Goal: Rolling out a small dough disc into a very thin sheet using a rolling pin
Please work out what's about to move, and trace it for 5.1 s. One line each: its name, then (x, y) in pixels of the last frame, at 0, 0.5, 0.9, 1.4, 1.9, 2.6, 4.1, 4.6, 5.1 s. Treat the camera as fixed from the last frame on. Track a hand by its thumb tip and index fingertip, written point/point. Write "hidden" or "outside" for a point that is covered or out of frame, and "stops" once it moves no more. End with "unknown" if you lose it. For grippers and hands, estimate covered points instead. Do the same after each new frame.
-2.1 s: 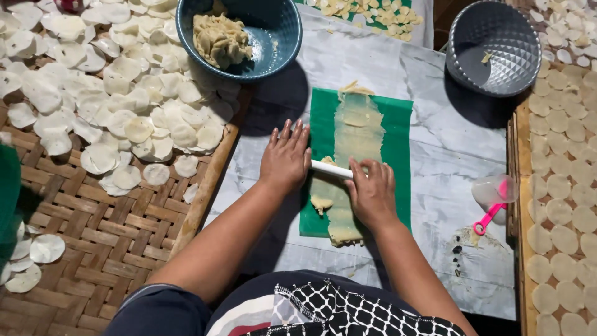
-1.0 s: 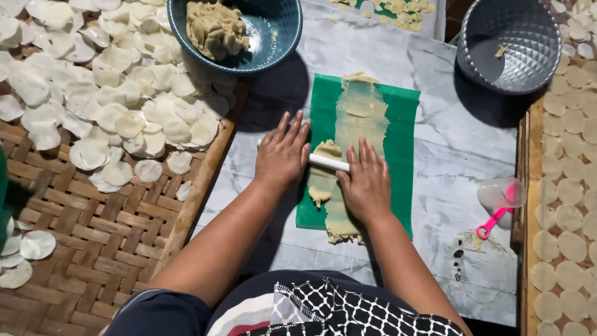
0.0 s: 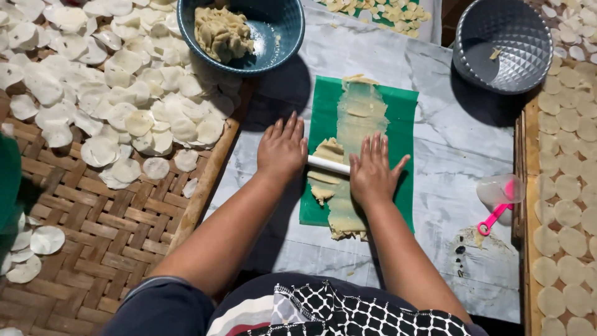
white rolling pin: (326, 164) (326, 161) (319, 176) (317, 183) (317, 196) (330, 172) (334, 154) (331, 160) (331, 164)
left hand: (307, 143)/(302, 122) (305, 138)/(299, 116) (303, 173)/(298, 146) (303, 168)/(301, 146) (302, 182)/(299, 155) (312, 154)/(303, 128) (314, 155)/(313, 128) (312, 166)/(307, 139) (310, 168)/(305, 139)
right hand: (350, 161)/(366, 143) (349, 151)/(363, 131) (346, 188)/(349, 167) (339, 191)/(352, 166) (341, 208)/(345, 190) (343, 175)/(363, 151) (353, 170)/(367, 143) (346, 182)/(362, 152) (347, 182)/(363, 153)

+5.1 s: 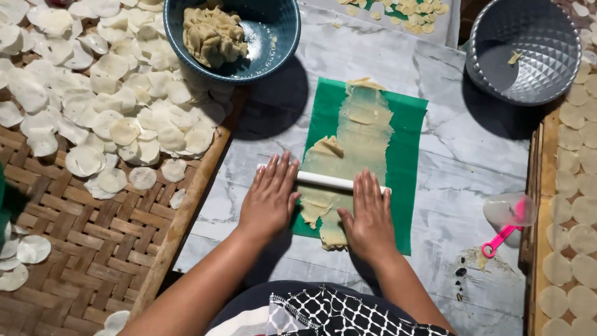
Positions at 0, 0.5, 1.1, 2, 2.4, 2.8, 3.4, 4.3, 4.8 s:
white rolling pin: (324, 180) (321, 199) (314, 221) (319, 209) (329, 145) (327, 150) (326, 143) (326, 139) (328, 143)
left hand: (301, 184)/(296, 153) (299, 176)/(292, 149) (296, 200)/(290, 170) (284, 201)/(290, 191) (301, 143)/(308, 128) (308, 144)/(307, 118) (308, 128)/(304, 104) (307, 122)/(297, 110) (309, 139)/(306, 114)
right hand: (340, 199)/(359, 169) (351, 186)/(367, 163) (340, 213)/(355, 188) (352, 225)/(351, 208) (353, 152)/(357, 132) (348, 159)/(363, 131) (348, 145)/(363, 120) (338, 140)/(360, 115) (355, 162)/(354, 144)

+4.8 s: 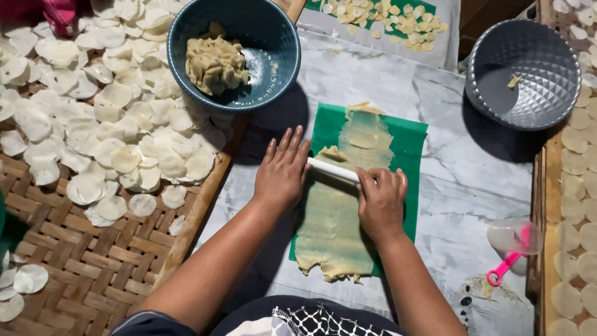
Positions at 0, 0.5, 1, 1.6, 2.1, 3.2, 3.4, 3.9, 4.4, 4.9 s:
white rolling pin: (329, 169) (335, 152) (336, 146) (336, 139) (335, 155) (334, 157) (328, 168) (330, 174) (329, 169) (321, 191)
left hand: (310, 165)/(308, 140) (318, 146)/(316, 120) (321, 137)/(313, 111) (321, 116)/(315, 96) (316, 153)/(312, 126) (320, 128)/(317, 106) (308, 153)/(306, 127) (316, 146)/(310, 121) (314, 141)/(311, 115) (308, 178)/(304, 150)
right hand: (357, 187)/(355, 170) (350, 165)/(360, 138) (356, 163)/(355, 148) (351, 131)/(362, 110) (356, 172)/(357, 154) (357, 145)/(376, 125) (342, 176)/(362, 152) (354, 165)/(371, 147) (350, 162)/(368, 142) (335, 205)/(354, 176)

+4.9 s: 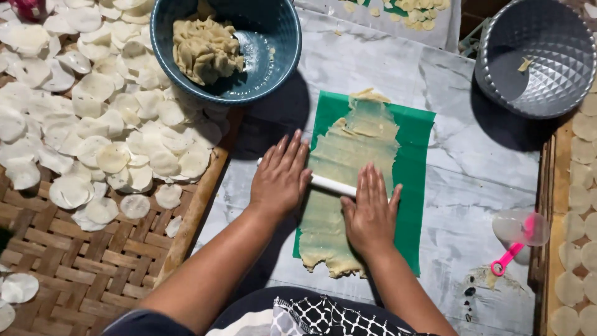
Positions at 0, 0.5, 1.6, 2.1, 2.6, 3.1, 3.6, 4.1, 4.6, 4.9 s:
white rolling pin: (326, 183) (324, 176) (315, 231) (306, 252) (306, 258) (310, 248) (310, 246) (309, 249) (298, 250) (307, 244)
small torn scrap of dough: hidden hidden hidden hidden hidden (344, 261) (349, 267) (356, 150) (331, 128) (327, 122)
left hand: (312, 170)/(307, 140) (308, 164)/(302, 132) (292, 215)/(285, 184) (292, 232)/(288, 198) (297, 243)/(293, 209) (295, 220)/(289, 189) (292, 219)/(285, 189) (298, 225)/(290, 192) (294, 256)/(291, 240) (296, 248)/(288, 234)
right hand: (341, 197)/(360, 167) (342, 183)/(361, 154) (355, 230)/(365, 204) (355, 250)/(362, 222) (355, 263)/(365, 235) (337, 304)/(333, 290) (348, 314)/(346, 305) (369, 157)/(370, 146) (341, 134)/(345, 123) (346, 151)/(346, 138)

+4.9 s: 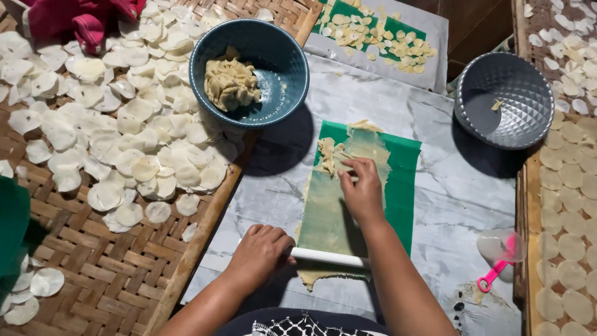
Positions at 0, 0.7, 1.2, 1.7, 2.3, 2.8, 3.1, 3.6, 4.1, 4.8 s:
white rolling pin: (307, 254) (327, 153) (325, 149) (327, 157) (329, 151) (340, 141) (336, 150) (335, 148) (336, 136) (339, 169)
left hand: (297, 257)/(290, 244) (321, 137)/(313, 121) (307, 147)/(304, 147) (311, 140)/(308, 137) (302, 132)/(303, 119) (321, 123)/(318, 106) (314, 133)/(313, 128) (317, 130)/(312, 125) (322, 112)/(313, 92) (323, 146)/(321, 122)
right hand: (343, 172)/(343, 162) (340, 150)/(359, 136) (336, 153)/(351, 132) (343, 172)/(345, 158) (343, 143)/(355, 118) (358, 160)/(363, 147) (354, 153)/(361, 131) (349, 154)/(362, 132) (351, 135)/(364, 114) (351, 182)/(362, 165)

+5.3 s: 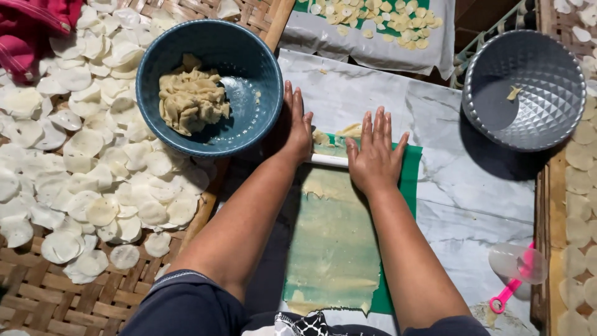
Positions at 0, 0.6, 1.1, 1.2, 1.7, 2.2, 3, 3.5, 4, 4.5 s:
white rolling pin: (327, 161) (329, 165) (327, 160) (324, 165) (333, 188) (327, 187) (339, 166) (343, 142) (338, 147) (341, 135)
left hand: (310, 114)/(298, 92) (311, 121)/(301, 97) (310, 107)/(293, 86) (305, 119)/(290, 97) (313, 177)/(314, 155) (310, 190)/(314, 171) (319, 170)/(317, 157) (324, 124)/(311, 104) (319, 129)/(308, 109) (322, 99)/(307, 82)
right hand: (347, 142)/(366, 118) (345, 156)/(368, 129) (345, 138)/(367, 114) (343, 155)/(363, 129) (360, 132)/(361, 112) (355, 150)/(355, 146) (358, 171)/(368, 169) (362, 132)/(378, 107) (357, 146)/(380, 117) (368, 148)/(383, 137)

